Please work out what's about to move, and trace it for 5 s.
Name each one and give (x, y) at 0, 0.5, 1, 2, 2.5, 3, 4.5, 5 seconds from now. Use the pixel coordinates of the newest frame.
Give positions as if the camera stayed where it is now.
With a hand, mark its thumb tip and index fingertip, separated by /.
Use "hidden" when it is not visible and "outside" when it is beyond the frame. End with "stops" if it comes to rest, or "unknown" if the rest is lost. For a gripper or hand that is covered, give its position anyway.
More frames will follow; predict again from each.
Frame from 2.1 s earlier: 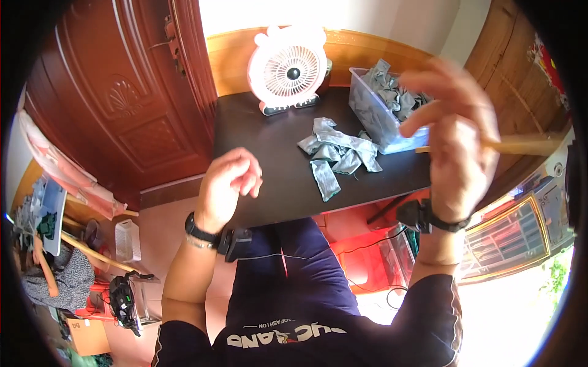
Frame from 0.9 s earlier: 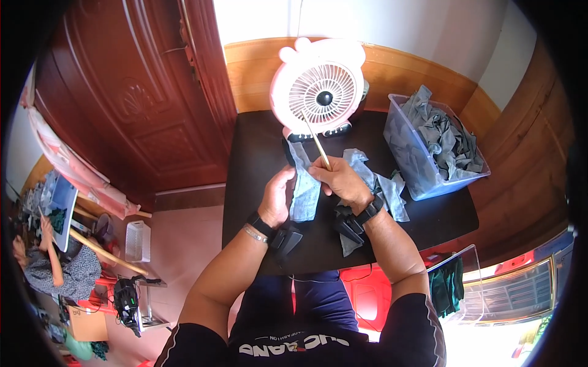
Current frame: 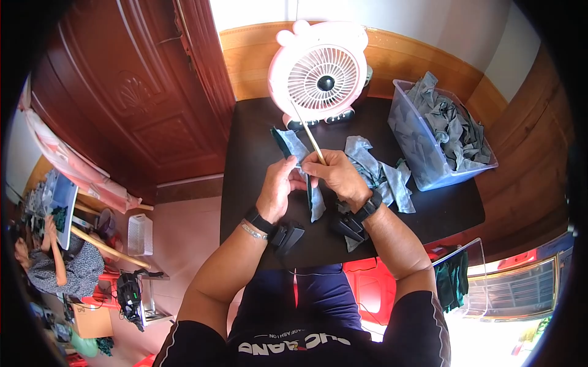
thin wooden stick: (315, 147) (320, 145) (316, 150) (306, 157) (312, 151) (314, 152) (318, 154) (320, 150)
left hand: (292, 157)/(306, 164) (288, 158)/(296, 165) (300, 171)/(307, 171) (295, 160)/(299, 159) (289, 162)/(293, 163) (291, 159)/(295, 163) (291, 161)/(295, 169) (302, 170)/(302, 172)
right hand: (303, 167)/(304, 170) (307, 158)/(308, 163) (304, 158)/(305, 166) (304, 168)/(308, 166) (303, 167)/(307, 168) (305, 166)/(308, 168) (307, 164)/(305, 168) (308, 164)/(308, 158)

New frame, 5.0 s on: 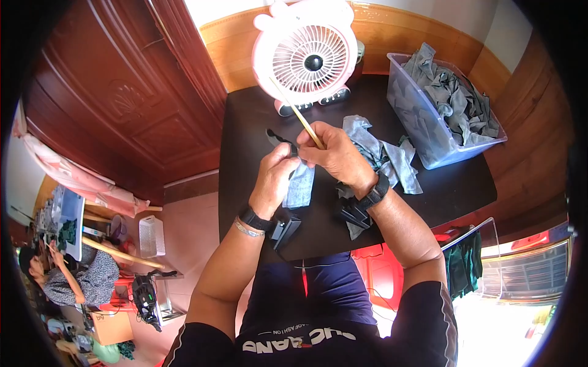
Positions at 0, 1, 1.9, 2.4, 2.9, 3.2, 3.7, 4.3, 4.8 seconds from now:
thin wooden stick: (313, 137) (290, 144) (303, 137) (315, 134) (299, 137) (306, 135) (307, 134) (299, 140) (289, 147)
grey and green fabric strip: (298, 167) (303, 172) (297, 158) (298, 155) (293, 157) (294, 158) (299, 161) (285, 158) (286, 157)
left hand: (297, 160)/(298, 162) (288, 152)/(289, 152) (297, 158)/(296, 162) (298, 161)/(295, 164) (283, 151)/(290, 147) (281, 151)/(289, 148) (293, 157)/(302, 160) (272, 148)/(278, 149) (274, 149)/(278, 151)
right hand: (302, 152)/(302, 146) (303, 158)/(303, 148) (304, 153)/(305, 153) (300, 152)/(303, 154) (299, 157)/(302, 156) (300, 152)/(300, 155) (300, 147)/(298, 156) (295, 163)/(296, 167) (296, 168)/(301, 167)

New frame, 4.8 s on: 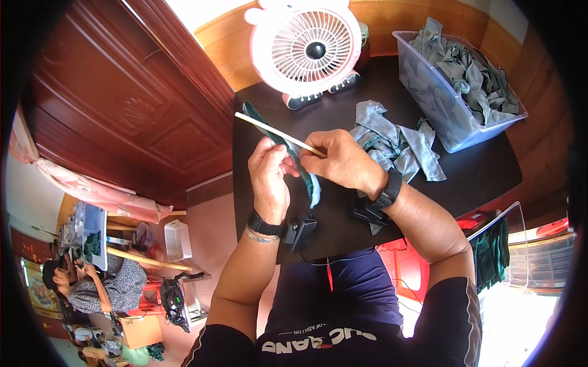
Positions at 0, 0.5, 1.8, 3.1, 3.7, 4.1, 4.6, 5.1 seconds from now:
thin wooden stick: (296, 142) (293, 144) (313, 125) (312, 130) (310, 125) (326, 133) (353, 179) (368, 181)
grey and green fabric strip: (293, 153) (294, 153) (314, 164) (309, 161) (307, 162) (263, 192) (240, 282) (266, 321)
left hand: (279, 147)/(285, 148) (280, 146)/(285, 148) (296, 154)/(299, 162) (307, 158)/(305, 161) (299, 157)/(298, 162) (229, 206)/(252, 163) (203, 300)/(235, 264) (230, 324)/(236, 319)
right hand: (305, 163)/(311, 162) (302, 164)/(309, 165) (310, 148)/(313, 154) (311, 153)/(316, 156) (309, 152)/(314, 153) (333, 141)/(337, 141) (361, 178)/(361, 160) (270, 297)/(274, 291)

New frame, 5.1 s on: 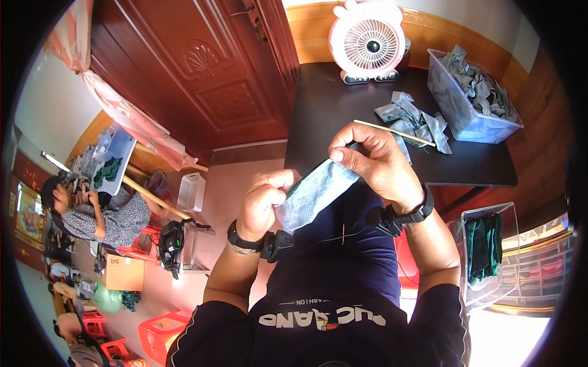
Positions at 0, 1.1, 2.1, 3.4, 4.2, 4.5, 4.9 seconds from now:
grey and green fabric strip: (315, 191) (324, 183) (324, 193) (320, 203) (322, 210) (318, 205) (317, 208)
left hand: (279, 194)/(281, 198) (303, 191)/(302, 192) (316, 201)/(313, 202) (316, 207)/(316, 206) (321, 212)/(321, 209) (316, 214)/(320, 209) (315, 214)/(318, 209)
right hand: (332, 156)/(334, 156) (339, 150)/(341, 143) (323, 199)/(321, 202) (322, 211)/(324, 211) (325, 210)/(325, 212) (324, 213)/(325, 213) (321, 216)/(323, 215)

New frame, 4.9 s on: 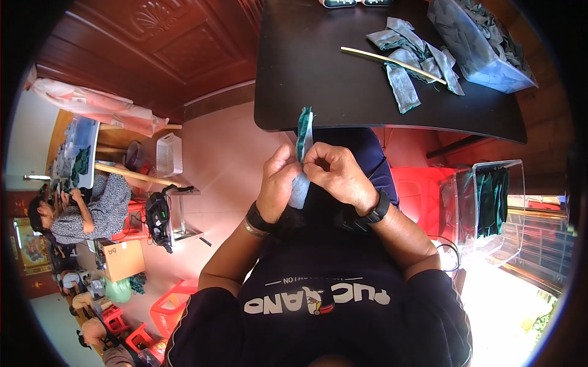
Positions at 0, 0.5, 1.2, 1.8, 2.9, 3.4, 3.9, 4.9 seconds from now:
thin wooden stick: (395, 62) (395, 62) (395, 62) (395, 62) (395, 63) (396, 30) (371, 118) (362, 164)
grey and green fabric strip: (302, 160) (301, 165) (303, 157) (302, 154) (288, 148) (291, 150) (299, 153) (307, 191)
left hand: (300, 167)/(304, 160) (292, 166)/(308, 157) (296, 161)/(292, 161) (293, 161)/(298, 156) (273, 143)/(292, 133) (276, 145)/(293, 140) (288, 153)/(290, 157) (303, 180)/(303, 186)
right hand: (307, 169)/(310, 169) (313, 165)/(315, 162) (313, 166)/(314, 164) (308, 163)/(311, 160) (406, 67)/(406, 62) (408, 45)/(409, 41) (379, 123)/(371, 114) (378, 161)/(372, 158)

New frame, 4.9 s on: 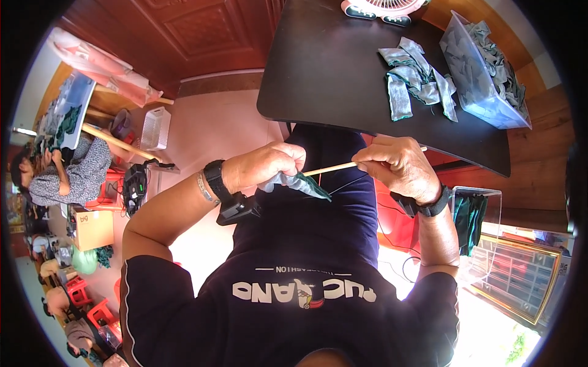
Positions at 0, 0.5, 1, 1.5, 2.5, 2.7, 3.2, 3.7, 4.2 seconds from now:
thin wooden stick: (351, 165) (331, 176) (334, 174) (337, 160) (330, 168) (332, 168) (335, 164) stops
grey and green fabric strip: (294, 182) (291, 176) (323, 168) (331, 143) (315, 151) (319, 142) (321, 137) (313, 139) (315, 133)
left hand: (292, 171)/(290, 177) (295, 155)/(289, 165) (327, 149)/(327, 154) (311, 118)/(327, 129) (306, 132)/(311, 128) (324, 141)/(315, 112) (307, 133)/(301, 117) (298, 128)/(309, 128) (299, 130)/(309, 126)
right hand: (366, 165)/(361, 161) (345, 181)/(341, 177) (338, 181)/(329, 180) (338, 169)/(335, 164) (334, 178)/(328, 167) (334, 177)/(329, 167) (335, 174)/(332, 161) (336, 177)/(333, 165) (347, 180)/(346, 169)

